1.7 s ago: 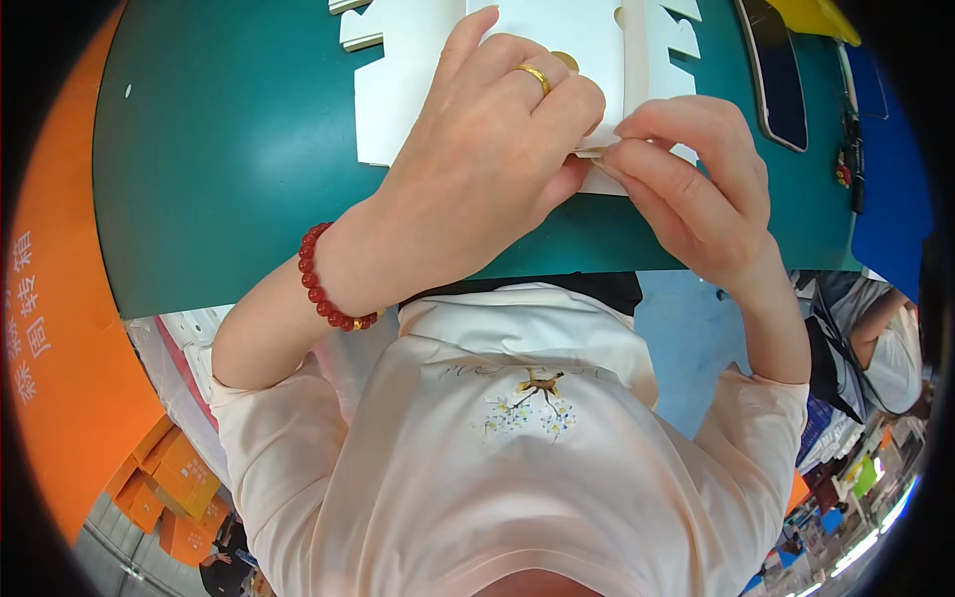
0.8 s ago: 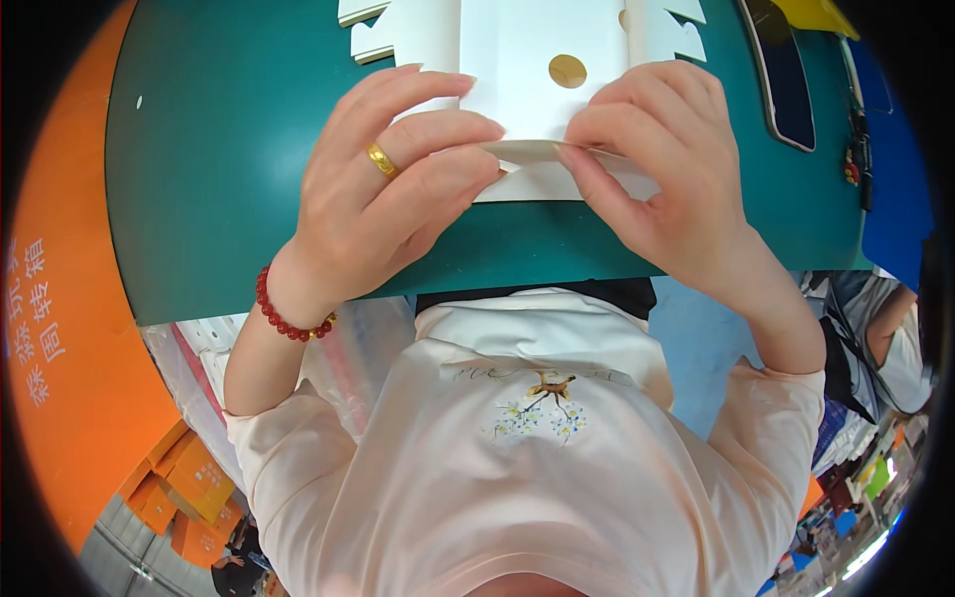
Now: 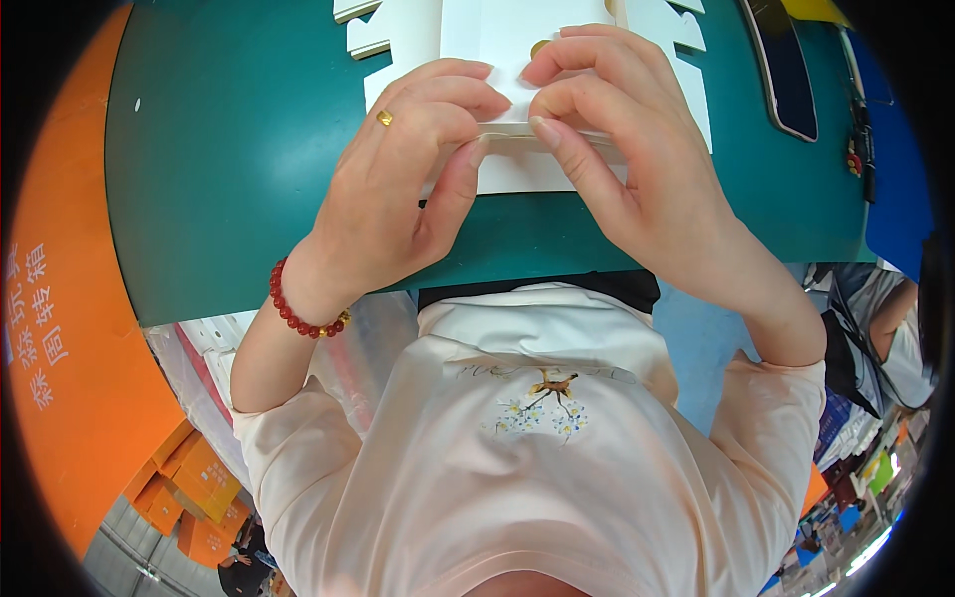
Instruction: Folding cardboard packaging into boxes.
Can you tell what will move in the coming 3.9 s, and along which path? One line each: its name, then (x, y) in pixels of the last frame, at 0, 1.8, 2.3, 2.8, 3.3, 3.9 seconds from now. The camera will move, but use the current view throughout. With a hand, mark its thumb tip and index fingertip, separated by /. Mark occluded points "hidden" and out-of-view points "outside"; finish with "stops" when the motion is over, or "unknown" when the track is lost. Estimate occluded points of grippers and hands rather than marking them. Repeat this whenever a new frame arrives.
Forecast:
white cardboard box with round holes: (522, 33) (576, 33) (529, 98) (517, 54) (514, 62) (505, 61)
left hand: (467, 138)/(484, 128) (443, 136)/(481, 117) (464, 156)/(512, 132) (423, 105)/(488, 79) (518, 225)/(524, 229) (512, 217)/(531, 216)
right hand: (547, 127)/(548, 121) (604, 192)/(586, 163) (641, 213)/(635, 134) (605, 214)/(599, 167) (636, 160)/(588, 98) (602, 159)/(590, 116)

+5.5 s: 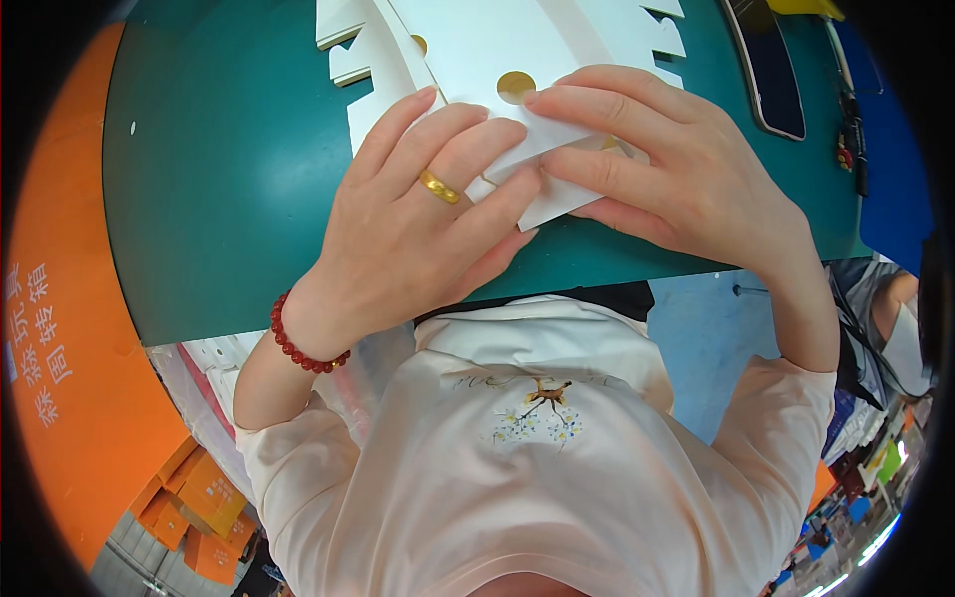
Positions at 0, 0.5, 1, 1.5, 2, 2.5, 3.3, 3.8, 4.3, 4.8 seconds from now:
white cardboard box with round holes: (485, 48) (488, 51) (505, 48) (503, 43) (490, 42) (485, 30) (491, 28) (494, 27) (498, 30) (514, 31)
left hand: (498, 216)/(515, 191) (500, 218)/(504, 184) (495, 189)/(510, 155) (503, 157)/(503, 162) (522, 150)/(536, 145) (528, 139)/(533, 141) (538, 131)/(544, 126) (538, 128)/(544, 123) (546, 131)/(552, 123) (541, 125)/(550, 128)
right hand: (596, 195)/(567, 160) (606, 172)/(615, 142) (580, 154)/(605, 136) (672, 147)/(647, 97) (613, 156)/(647, 148) (614, 137)/(623, 129) (642, 138)/(648, 135) (635, 143)/(635, 125) (635, 130)/(633, 118) (629, 134)/(630, 128)

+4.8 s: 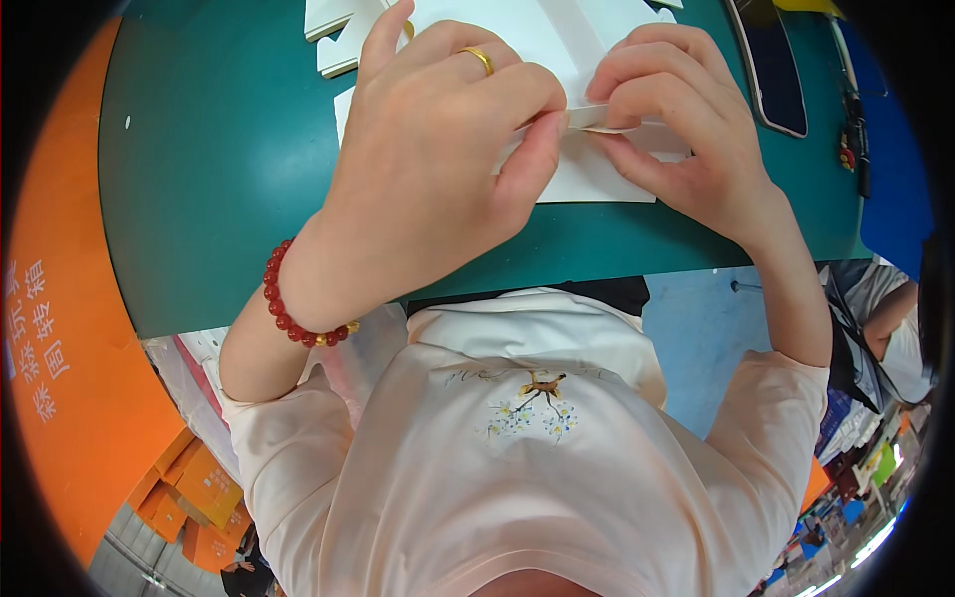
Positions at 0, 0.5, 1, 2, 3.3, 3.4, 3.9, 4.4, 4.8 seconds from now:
white cardboard box with round holes: (500, 21) (504, 19) (503, 19) (479, 42) (467, 46) (469, 42) (462, 42) (459, 39) (467, 23)
left hand: (527, 112)/(535, 115) (528, 119)/(537, 119) (544, 137)/(551, 129) (458, 171)/(473, 166) (443, 172)/(443, 161) (444, 172)/(443, 162) (440, 168)/(444, 162) (440, 142)/(462, 98) (477, 155)/(484, 143)
right hand: (618, 122)/(617, 114) (609, 124)/(610, 121) (611, 130)/(614, 117) (524, 128)/(527, 115) (517, 160)/(518, 151) (513, 164)/(525, 152) (497, 166)/(511, 131) (492, 161)/(494, 123) (496, 160)/(491, 117)

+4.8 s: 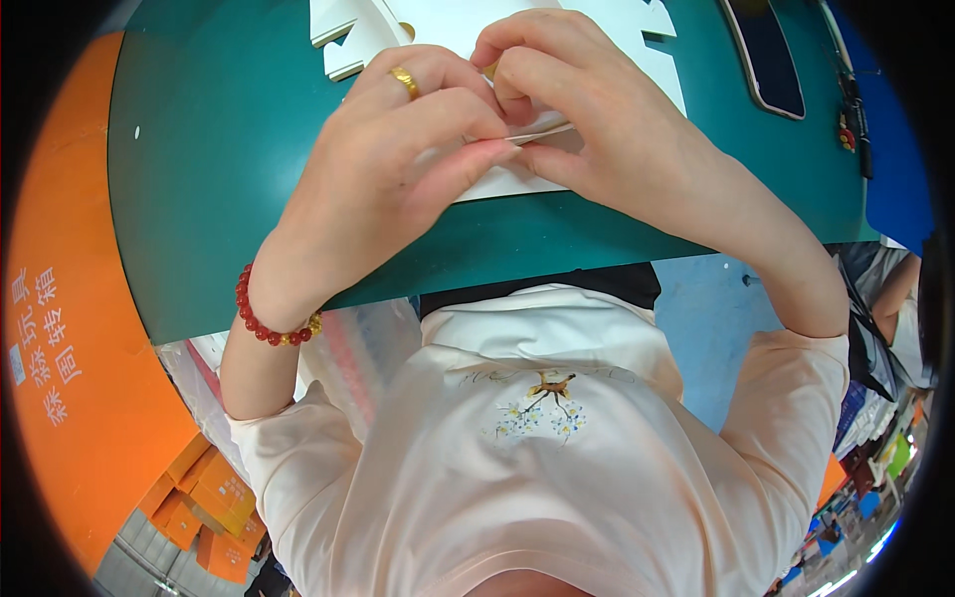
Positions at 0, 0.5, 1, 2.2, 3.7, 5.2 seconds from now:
white cardboard box with round holes: (466, 27) (468, 45) (470, 40) (502, 132) (173, 163) (173, 163)
left hand: (482, 152)/(488, 140) (441, 156)/(445, 114) (424, 157)/(457, 114) (422, 246)/(428, 201) outside (488, 176)/(550, 110)
right hand: (501, 156)/(494, 115) (582, 140)/(562, 120) (553, 128)/(562, 108) (606, 136)/outside (600, 23)/(588, 11) (668, 2)/outside

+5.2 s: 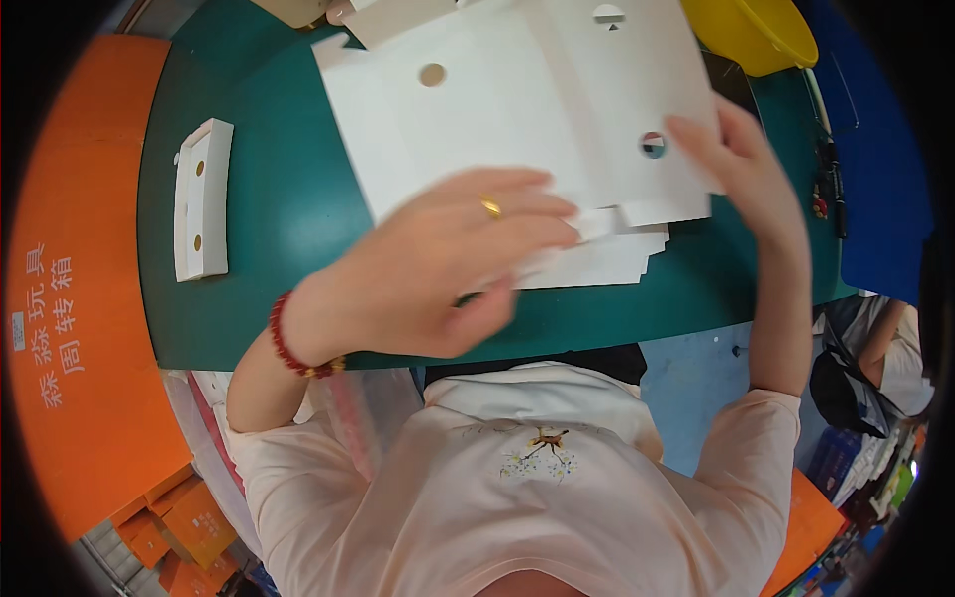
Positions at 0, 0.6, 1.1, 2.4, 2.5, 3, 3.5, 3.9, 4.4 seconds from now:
white cardboard box with round holes: (515, 119) (511, 184) (505, 188) (487, 197) (490, 202) (501, 202) (514, 199) (518, 221) (521, 217)
left hand: (506, 285)/(563, 239) (530, 288)/(551, 267) (467, 251)/(493, 224) (496, 220)/(490, 252) (498, 233)/(527, 238) (436, 273)/(463, 253) (477, 290)/(492, 272) (490, 312)/(513, 301) (491, 300)/(510, 286)
right hand: (670, 124)/(656, 114) (579, 205)/(535, 137) (576, 224)/(544, 155) (589, 240)/(523, 166) (590, 231)/(523, 163) (565, 207)/(519, 151) (561, 266)/(545, 252) (592, 325)/(554, 299) (586, 295)/(561, 283)

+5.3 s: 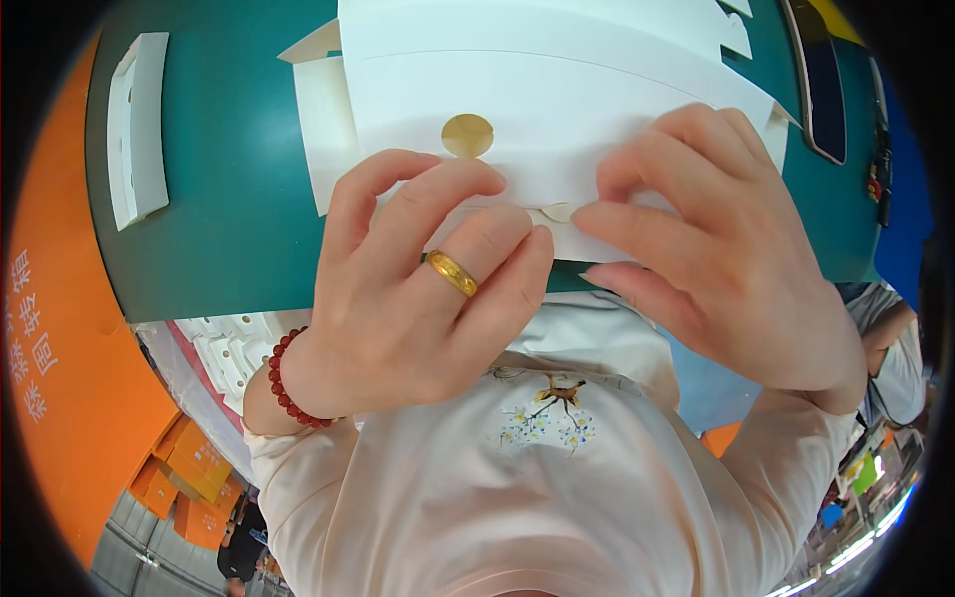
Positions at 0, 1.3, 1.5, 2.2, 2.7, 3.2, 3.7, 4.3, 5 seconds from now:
white cardboard box with round holes: (545, 119) (554, 96) (553, 91) (562, 80) (567, 81) (582, 72) (569, 68) (548, 55) (539, 65)
left hand: (488, 260)/(542, 229) (478, 170)/(500, 161) (471, 165)/(511, 146) (464, 103)/(475, 15) (472, 110)/(506, 52) (453, 154)/(538, 79) (517, 28)/(489, 24) (480, 50)/(468, 16) (434, 242)/(424, 229)
right hand: (630, 279)/(605, 232) (656, 195)/(661, 186) (637, 195)/(639, 187) (630, 172)/(632, 170) (648, 163)/(660, 164) (706, 94)/(691, 69) (684, 80)/(666, 46) (602, 261)/(606, 195) (614, 247)/(636, 244)

